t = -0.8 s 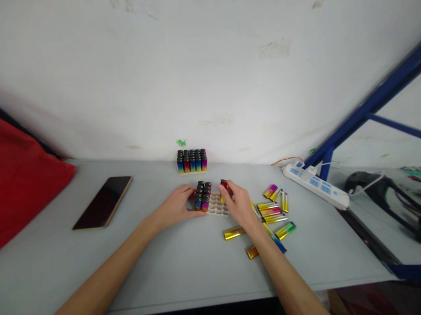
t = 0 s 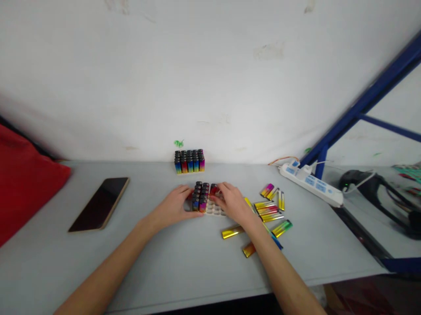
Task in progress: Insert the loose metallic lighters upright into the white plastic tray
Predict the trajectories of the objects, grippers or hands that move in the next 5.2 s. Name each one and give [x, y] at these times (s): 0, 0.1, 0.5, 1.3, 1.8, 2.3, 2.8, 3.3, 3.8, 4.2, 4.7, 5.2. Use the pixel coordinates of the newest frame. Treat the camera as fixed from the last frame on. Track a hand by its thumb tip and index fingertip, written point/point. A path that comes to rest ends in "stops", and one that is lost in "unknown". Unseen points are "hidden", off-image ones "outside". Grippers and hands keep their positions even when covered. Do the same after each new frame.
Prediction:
blue and gold lighter: [275, 240] [275, 240] [275, 240] [263, 206] [232, 182] [235, 192] [225, 190] [214, 193] stops
red and gold lighter: [250, 249] [250, 249] [250, 249] [250, 249] [250, 249] [250, 249] [250, 249] [250, 249] [250, 249] [253, 242] [234, 199] [234, 189]
right hand: [212, 196]/[212, 192] [218, 195]/[217, 188] [276, 215]/[273, 214] [262, 207]/[260, 206] [224, 176]/[224, 182] [225, 187]/[232, 199] [220, 188]/[224, 197] [210, 197]/[214, 198] [245, 207]/[244, 211] [258, 243]/[253, 240] [236, 184]/[236, 191] [225, 186]/[236, 201]

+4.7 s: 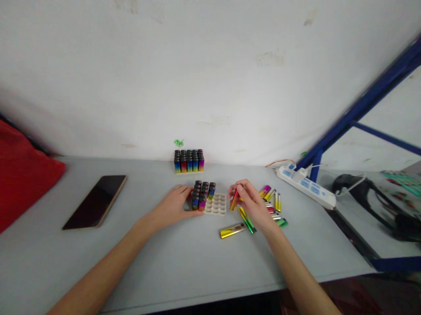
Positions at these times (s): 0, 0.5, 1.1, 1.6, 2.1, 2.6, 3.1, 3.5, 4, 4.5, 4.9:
red and gold lighter: [235, 198] [234, 190] [227, 191] [213, 197] [211, 196] [211, 196] [211, 196] [211, 196] [211, 196] hidden hidden
silver and gold lighter: [232, 230] [232, 230] [232, 230] [232, 230] [231, 231] [246, 214] [234, 188] [235, 195] [222, 204] [210, 203] [210, 202]
right hand: [236, 184]/[234, 191] [224, 187]/[234, 201] [221, 191]/[224, 199] [210, 200]/[211, 203] [236, 226]/[235, 221] [244, 207]/[240, 208] [223, 183]/[223, 193] [226, 192]/[232, 206] [219, 196]/[224, 208] [206, 204]/[210, 205] [238, 203]/[239, 201]

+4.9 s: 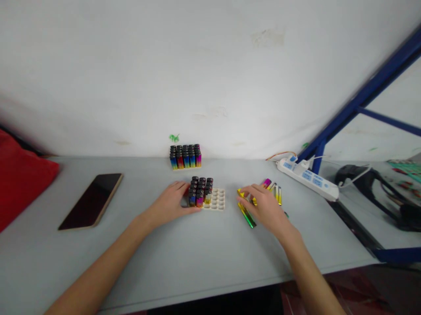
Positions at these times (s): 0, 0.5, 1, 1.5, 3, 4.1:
green and gold lighter: [247, 216] [245, 208] [229, 178] [230, 188] [210, 199] [207, 200]
right hand: [237, 197]/[238, 195] [242, 211]/[239, 206] [226, 169]/[222, 175] [221, 186]/[229, 200] [206, 203]/[207, 201] [260, 200]/[258, 186]

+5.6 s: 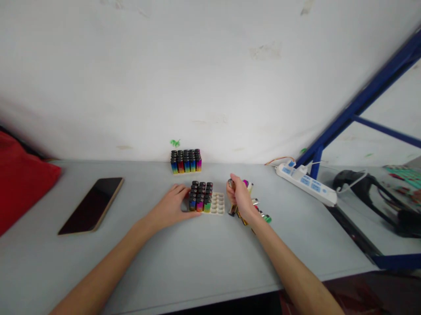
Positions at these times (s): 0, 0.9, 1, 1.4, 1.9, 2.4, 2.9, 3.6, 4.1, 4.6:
silver and gold lighter: [232, 185] [217, 187] [216, 188] [216, 189] [216, 189] [216, 189] [216, 189] [216, 189] [216, 189] hidden
magenta and gold lighter: [245, 184] [245, 184] [245, 184] [245, 184] [244, 185] [243, 175] [238, 189] [229, 189] [220, 192] [216, 192]
right hand: [228, 169]/[234, 190] [216, 188]/[216, 183] [215, 190]/[214, 186] [240, 179]/[237, 178] [240, 184]/[245, 181] [238, 176]/[237, 172] [231, 175]/[236, 196] [225, 182]/[221, 188] [214, 192]/[216, 197] [245, 178]/[245, 183]

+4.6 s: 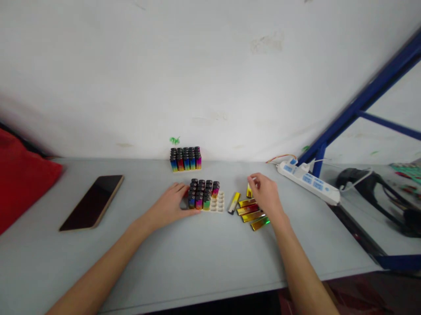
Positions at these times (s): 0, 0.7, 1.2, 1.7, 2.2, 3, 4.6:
silver and gold lighter: [249, 189] [251, 182] [237, 186] [231, 189] [218, 195] [214, 196] [214, 196]
right hand: [245, 177]/[245, 182] [248, 183]/[248, 175] [233, 171]/[236, 192] [227, 175]/[222, 188] [215, 191]/[218, 197] [246, 179]/[244, 182] unknown

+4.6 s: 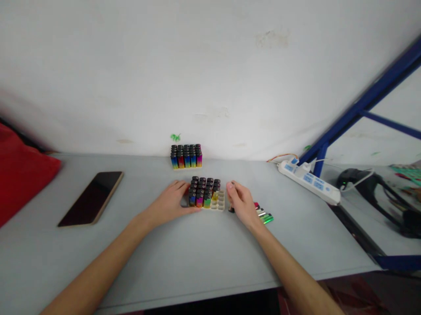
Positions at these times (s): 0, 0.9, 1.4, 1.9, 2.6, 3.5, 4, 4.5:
yellow-gold lighter: hidden [232, 190] [226, 195] [216, 197] stops
red and gold lighter: hidden hidden hidden hidden [246, 208] [227, 195] [231, 192] [232, 199]

